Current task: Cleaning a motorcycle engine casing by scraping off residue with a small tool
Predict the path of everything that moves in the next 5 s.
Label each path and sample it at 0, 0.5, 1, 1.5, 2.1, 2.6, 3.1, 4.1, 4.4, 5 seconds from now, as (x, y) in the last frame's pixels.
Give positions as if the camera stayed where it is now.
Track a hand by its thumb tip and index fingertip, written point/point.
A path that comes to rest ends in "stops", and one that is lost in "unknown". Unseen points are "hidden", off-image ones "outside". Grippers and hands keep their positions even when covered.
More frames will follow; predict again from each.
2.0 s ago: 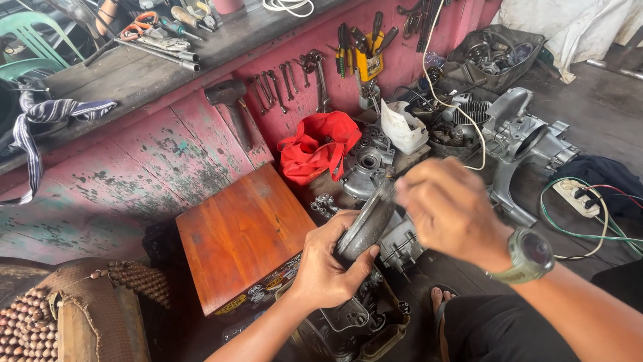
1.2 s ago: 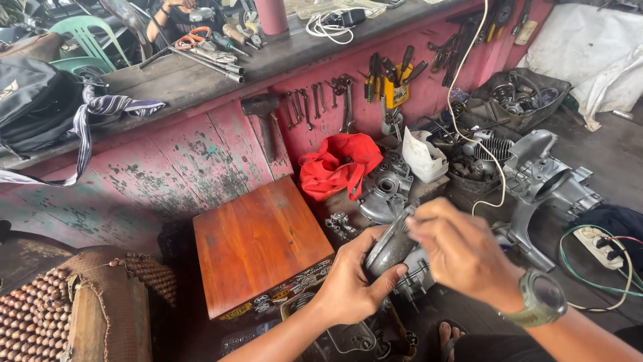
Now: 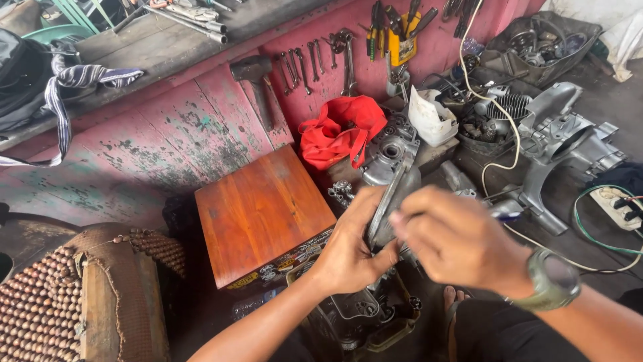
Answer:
gray metal engine casing cover: (392, 204) (387, 201) (386, 202) (384, 205) (387, 217) (383, 218) (380, 219) (380, 219) (381, 221) (389, 200)
small blue-handled brush: (482, 210) (464, 205) (462, 184) (457, 188) (456, 190) (445, 193) (438, 200) (446, 190) (449, 190) (458, 188)
left hand: (391, 242)/(401, 193) (399, 229)/(390, 182) (399, 229)/(392, 182) (389, 230)/(395, 186) (390, 236)/(395, 183) (374, 198)/(396, 184) (374, 195)/(396, 185) (372, 192)/(390, 199) (377, 197)/(375, 212) (388, 218)/(383, 188)
right hand: (397, 228)/(411, 230) (404, 215)/(399, 214) (401, 210)/(401, 206) (410, 214)/(390, 211) (412, 213)/(386, 211) (397, 219)/(387, 217) (397, 231)/(382, 226) (399, 217)/(396, 216) (402, 218)/(393, 220) (412, 206)/(402, 204)

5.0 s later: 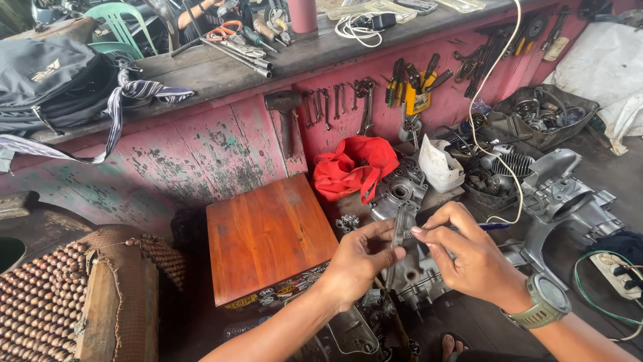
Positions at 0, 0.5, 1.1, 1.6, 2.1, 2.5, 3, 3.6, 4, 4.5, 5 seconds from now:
gray metal engine casing cover: (405, 233) (402, 231) (407, 233) (395, 217) (405, 223) (407, 228) (403, 230) (403, 231) (410, 233) (408, 232) (410, 226)
small blue-handled brush: (472, 228) (463, 231) (472, 221) (473, 216) (464, 219) (476, 212) (476, 215) (486, 206) (482, 209) (468, 210) (468, 224)
left hand: (405, 250)/(399, 222) (400, 256)/(400, 216) (401, 257)/(403, 235) (394, 245)/(389, 221) (399, 254)/(394, 226) (404, 257)/(398, 227) (404, 265)/(403, 229) (404, 268)/(405, 232) (403, 258)/(404, 230) (400, 255)/(398, 225) (397, 254)/(398, 222)
right hand: (428, 241)/(419, 237) (422, 245)/(428, 248) (434, 238)/(423, 243) (440, 226)/(452, 231) (428, 236)/(431, 247) (439, 225)/(445, 232) (435, 238)/(418, 243) (455, 220)/(433, 225) (455, 219)/(442, 218) (438, 227)/(438, 235) (443, 236)/(442, 243)

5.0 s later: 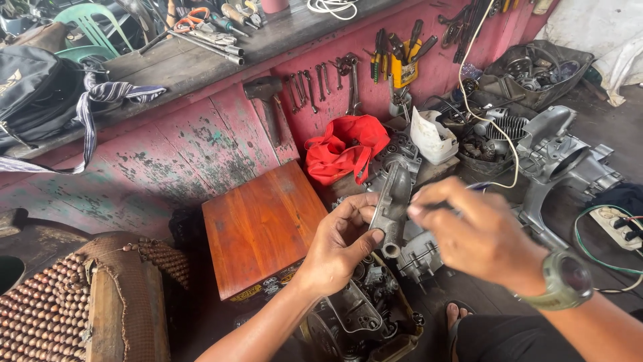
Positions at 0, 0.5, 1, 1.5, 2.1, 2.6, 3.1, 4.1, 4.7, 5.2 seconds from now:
gray metal engine casing cover: (394, 204) (391, 203) (389, 203) (387, 200) (377, 200) (383, 203) (393, 217) (396, 225) stops
small blue-handled brush: (452, 196) (443, 193) (430, 205) (422, 207) (444, 191) (444, 173) (450, 175) (458, 178) (468, 175) (471, 170)
left hand: (383, 234)/(382, 201) (377, 230)/(382, 204) (374, 233)/(380, 204) (363, 197)/(366, 213) (347, 196)/(364, 202) (352, 201)/(362, 218) (369, 214)/(369, 242) (376, 222)/(362, 249) (378, 223)/(355, 250) (382, 223)/(391, 239)
right hand: (428, 211)/(427, 219) (436, 195)/(435, 210) (411, 212)/(435, 230) (410, 213)/(416, 222) (435, 195)/(432, 197) (433, 184)/(429, 173) (448, 185)/(451, 207) (435, 198)/(441, 210) (441, 199)/(438, 210) (452, 195)/(440, 205)

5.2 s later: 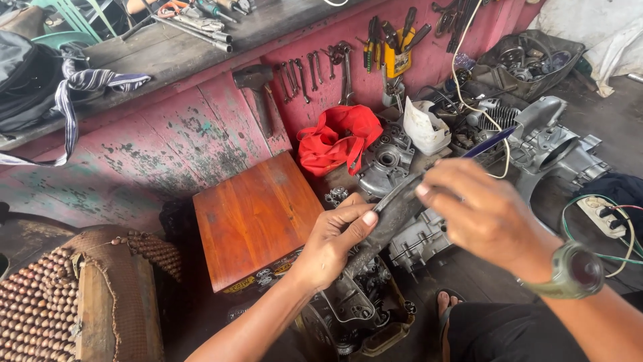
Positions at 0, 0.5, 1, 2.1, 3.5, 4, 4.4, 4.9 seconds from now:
small blue-handled brush: (463, 160) (442, 171) (455, 163) (447, 178) (449, 177) (455, 169) (444, 170) (462, 161)
left hand: (374, 214)/(384, 230) (370, 210)/(387, 220) (365, 209)/(358, 237) (369, 212)/(374, 232) (368, 211)/(377, 225) stops
right hand: (444, 186)/(433, 195) (410, 212)/(415, 213) (430, 199)/(419, 203) (442, 197)/(403, 190) (424, 210)/(403, 199) (430, 195)/(413, 191) (432, 205)/(408, 200) (453, 196)/(421, 186)

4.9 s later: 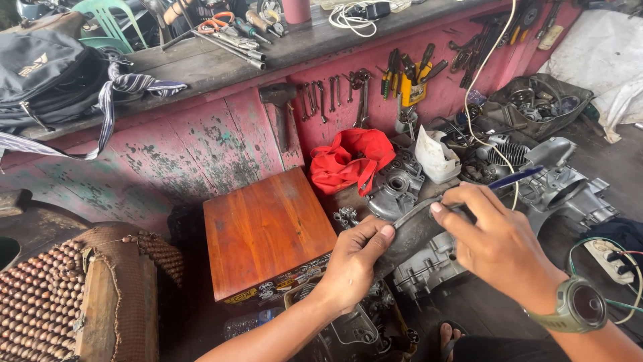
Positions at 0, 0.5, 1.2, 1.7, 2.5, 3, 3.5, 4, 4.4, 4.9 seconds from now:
gray metal engine casing cover: (414, 231) (409, 237) (413, 233) (406, 240) (409, 239) (411, 241) (402, 245) (404, 243) (407, 250) (415, 239)
small blue-handled brush: (483, 189) (469, 199) (489, 189) (462, 203) (481, 196) (479, 194) (461, 201) (463, 199) (459, 210) (471, 208)
left hand: (389, 228)/(397, 247) (393, 228)/(401, 245) (390, 231)/(395, 249) (391, 232)/(400, 246) (394, 235)/(399, 248) (394, 234)/(401, 246) (391, 233)/(400, 245) (384, 239)/(396, 249) (401, 242)/(408, 246) (403, 239)/(405, 250)
right hand: (472, 223)/(441, 210) (455, 229)/(428, 223) (463, 213)/(441, 207) (440, 238)/(420, 229) (452, 220)/(441, 227) (441, 217)/(443, 226) (425, 227)/(424, 233) (427, 222)/(428, 224) (429, 235)/(428, 241) (457, 233)/(436, 228)

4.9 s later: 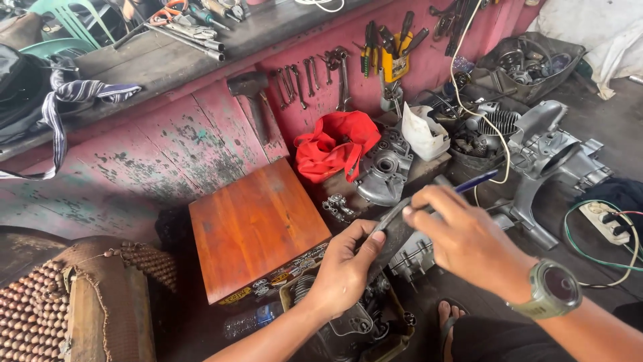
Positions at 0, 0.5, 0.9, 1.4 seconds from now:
small blue-handled brush: (450, 193) (463, 182) (459, 187) (463, 180)
right hand: (438, 221)/(415, 219) (452, 208)/(422, 204) (439, 214)/(416, 209) (450, 201)/(424, 199)

